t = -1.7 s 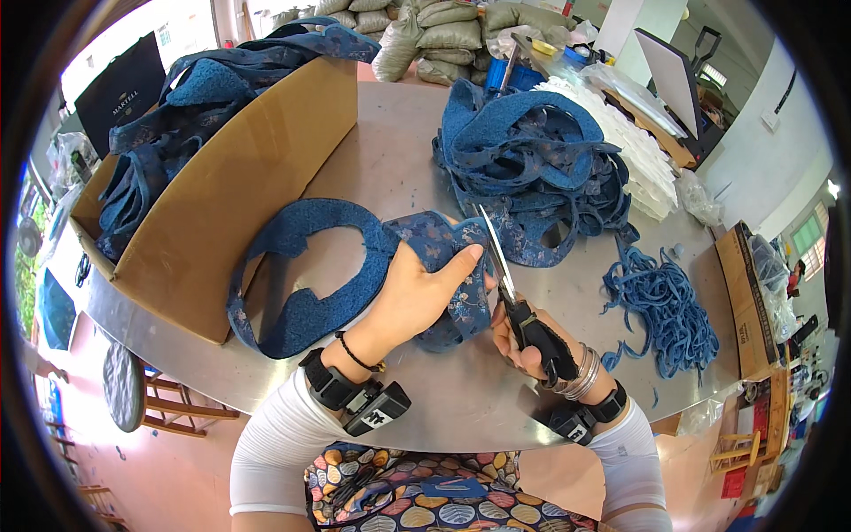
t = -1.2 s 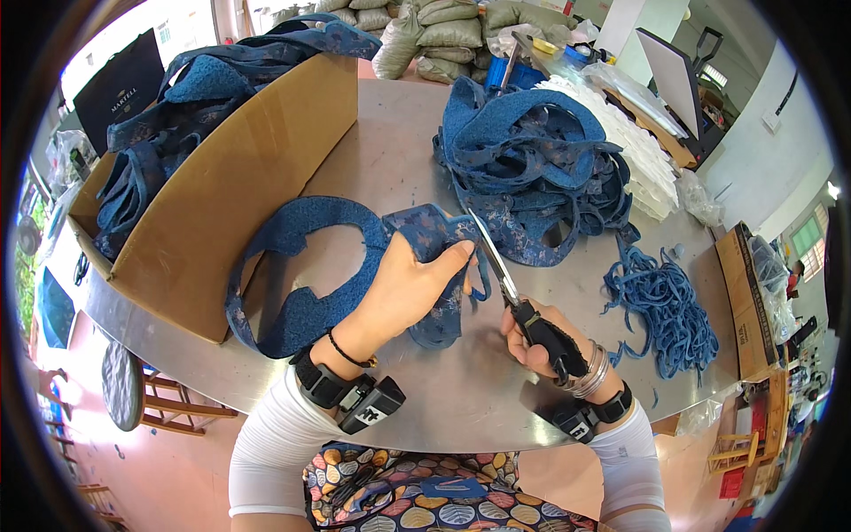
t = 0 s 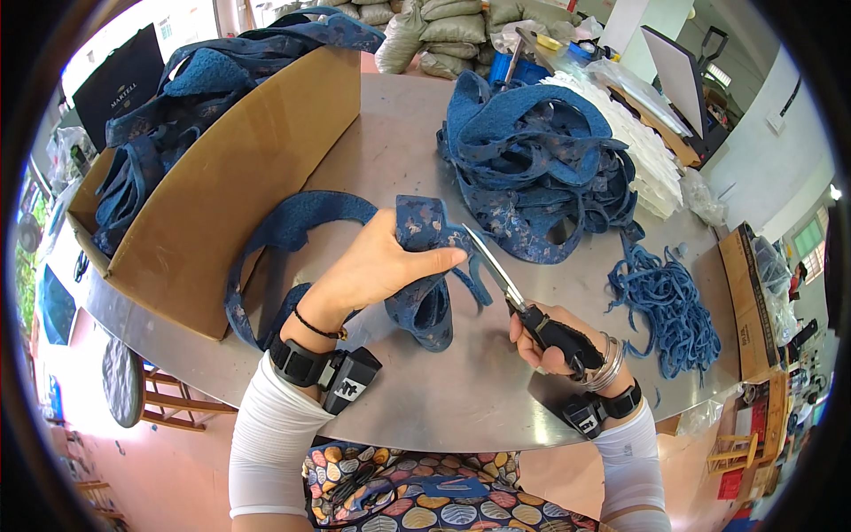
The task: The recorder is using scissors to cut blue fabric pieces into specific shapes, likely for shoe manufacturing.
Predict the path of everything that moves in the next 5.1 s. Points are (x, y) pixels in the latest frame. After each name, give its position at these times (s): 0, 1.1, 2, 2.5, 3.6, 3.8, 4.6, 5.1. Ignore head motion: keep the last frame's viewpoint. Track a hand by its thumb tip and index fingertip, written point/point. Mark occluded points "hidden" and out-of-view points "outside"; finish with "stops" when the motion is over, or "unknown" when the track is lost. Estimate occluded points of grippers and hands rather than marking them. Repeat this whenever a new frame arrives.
blue patterned fabric piece: (423, 253) (429, 254) (428, 249) (429, 255) (425, 269) (426, 271) (446, 246) (470, 255)
left hand: (461, 252)/(454, 252) (464, 246)/(456, 244) (453, 252)/(450, 214) (446, 247)/(452, 221) (444, 260)/(450, 236) (445, 261)/(453, 236) (456, 238)/(462, 201) (486, 261)/(485, 223)
right hand: (555, 360)/(519, 338) (558, 359)/(507, 343) (546, 364)/(529, 347) (536, 365)/(527, 347) (533, 377)/(531, 349) (525, 380)/(528, 352) (558, 361)/(516, 346) (568, 372)/(509, 347)

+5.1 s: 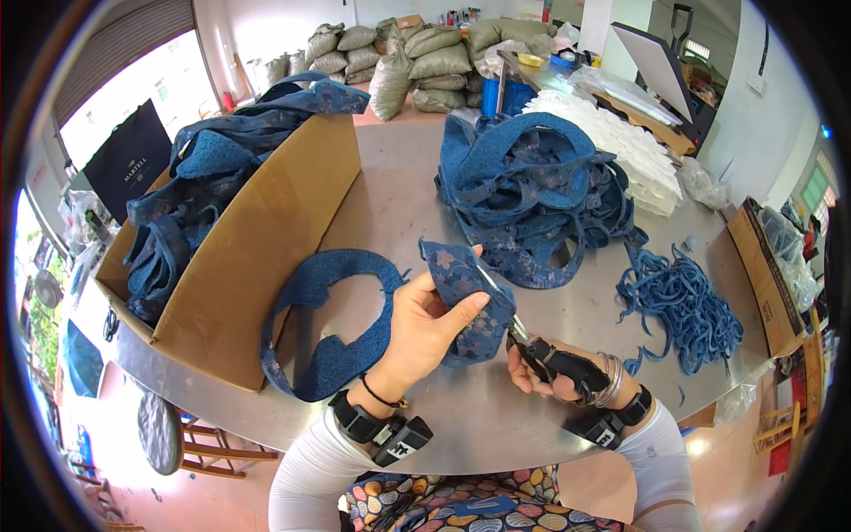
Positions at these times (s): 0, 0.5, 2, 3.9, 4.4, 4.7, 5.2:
left hand: (486, 300)/(482, 264) (488, 295)/(473, 252) (477, 289)/(474, 263) (471, 284)/(447, 233) (468, 280)/(445, 232) (439, 267)/(448, 245) (458, 279)/(445, 234)
right hand: (570, 388)/(522, 372) (552, 390)/(524, 376) (549, 387)/(515, 371) (541, 386)/(516, 373) (531, 382)/(527, 374) (540, 395)/(528, 364) (527, 390)/(518, 373)

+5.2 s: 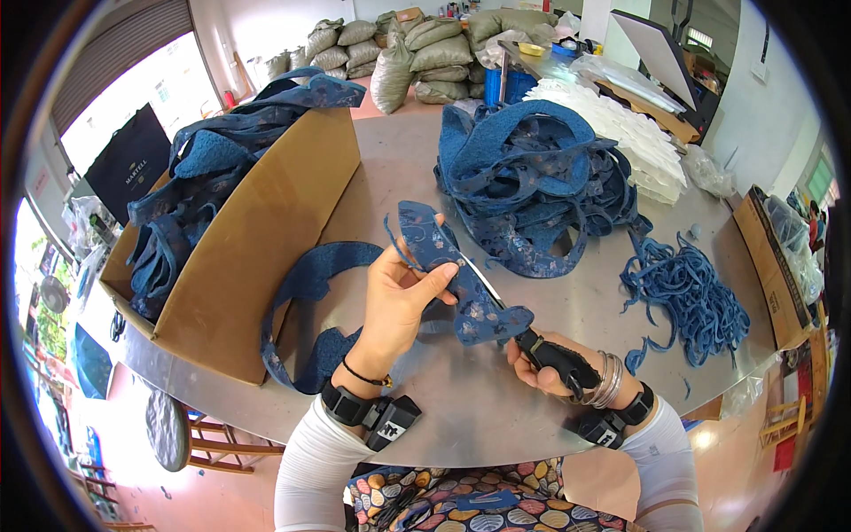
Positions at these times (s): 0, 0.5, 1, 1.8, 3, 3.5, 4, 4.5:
left hand: (453, 268)/(440, 224) (473, 280)/(455, 226) (467, 279)/(450, 224) (460, 270)/(462, 240) (450, 270)/(456, 246) (460, 273)/(459, 235) (432, 251)/(462, 243) (459, 270)/(464, 242)
right hand: (526, 381)/(518, 364) (545, 376)/(514, 365) (534, 373)/(529, 371) (530, 378)/(520, 363) (524, 380)/(528, 363) (524, 386)/(520, 360) (518, 380)/(522, 362) (533, 379)/(529, 373)

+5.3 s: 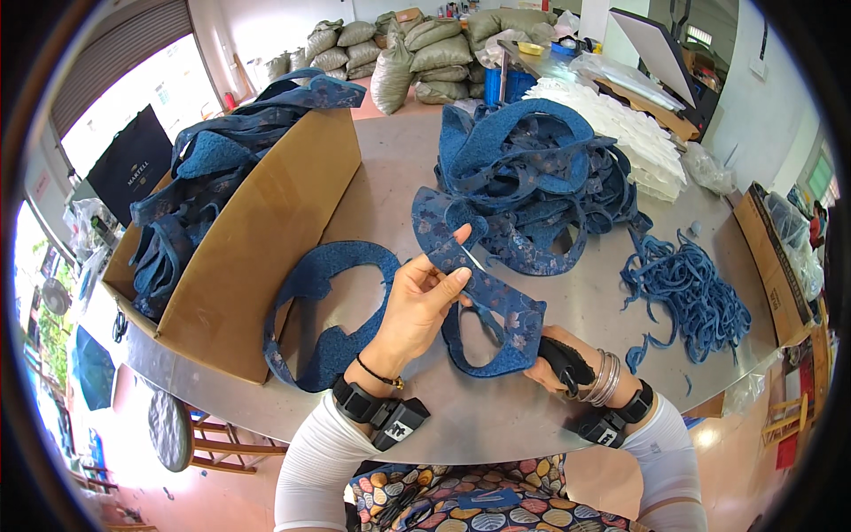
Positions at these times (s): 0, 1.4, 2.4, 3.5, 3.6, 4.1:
black-handled scissors: (544, 348) (530, 333) (535, 337) (532, 341) (530, 341) (611, 270)
blue patterned fabric piece: (479, 285) (469, 282) (466, 279) (471, 278) (471, 278) (452, 246)
left hand: (468, 274)/(467, 234) (453, 263)/(459, 258) (450, 259)/(444, 250) (460, 267)/(450, 257) (459, 266)/(449, 257) (399, 241)/(395, 228)
right hand: (516, 368)/(516, 360) (543, 365)/(513, 354) (554, 365)/(520, 375) (515, 376)/(517, 357) (517, 377)/(521, 358) (610, 311)/(566, 295)

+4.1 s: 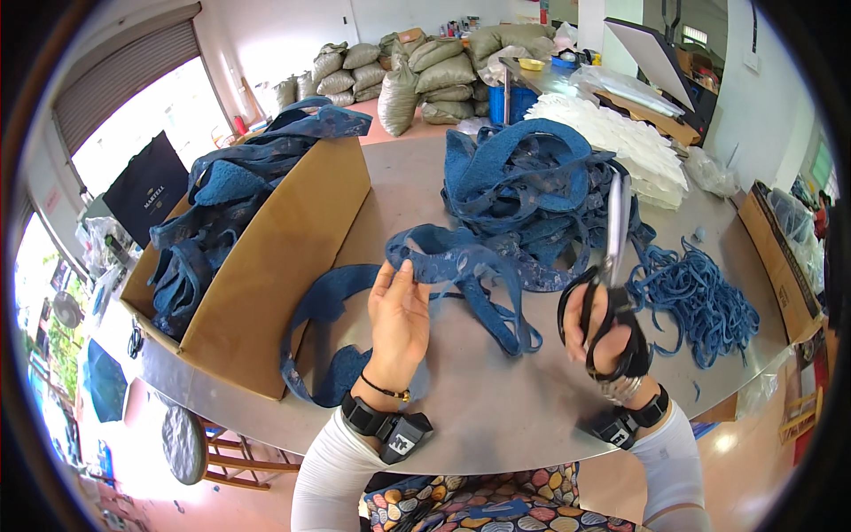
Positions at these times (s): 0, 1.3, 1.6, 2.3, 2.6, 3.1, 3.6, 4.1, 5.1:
black-handled scissors: (609, 282) (538, 351) (539, 355) (538, 356) (537, 351) (541, 348) (535, 346) stops
blue patterned fabric piece: (459, 266) (491, 311) (496, 318) (491, 321) (493, 308) (496, 308) (499, 296) (499, 294) (500, 303)
left hand: (409, 263)/(404, 251) (473, 299)/(467, 258) (478, 303)/(471, 259) (454, 296)/(462, 273) (467, 291)/(466, 270) stops
right hand: (608, 322)/(568, 309) (553, 383)/(526, 381) (552, 388)/(529, 384) (539, 391)/(533, 384) (541, 375)/(529, 379) (561, 379)/(536, 380) (546, 374)/(528, 378) (535, 378)/(526, 377) (537, 387)/(522, 371)

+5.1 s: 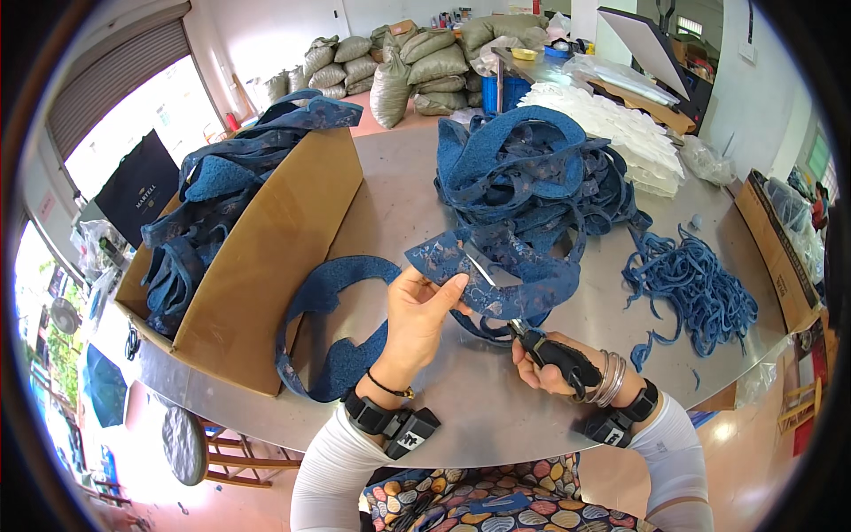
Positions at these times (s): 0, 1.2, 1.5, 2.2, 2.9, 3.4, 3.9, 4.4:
black-handled scissors: (529, 339) (554, 306) (576, 272) (586, 255) (624, 234) (654, 231) (662, 244) (653, 237)
blue patterned fabric piece: (495, 293) (466, 272) (465, 262) (486, 283) (532, 309) (569, 287) (521, 151) (493, 175)
thin blue fabric offcut strip: hidden hidden hidden hidden hidden (476, 280) (476, 280) (547, 303)
left hand: (464, 278)/(462, 259) (424, 260)/(423, 239) (419, 263)/(420, 239) (496, 321)/(508, 321) (496, 312)/(492, 273) (563, 311)/(581, 241) (527, 138)/(507, 94) (517, 326)/(526, 295)
right hand: (535, 377)/(519, 362) (554, 340)/(573, 307) (565, 291)/(585, 275) (554, 269)/(559, 265) (600, 245)/(607, 250) (627, 226)/(629, 240) (646, 226)/(635, 236) (631, 222)/(625, 236)

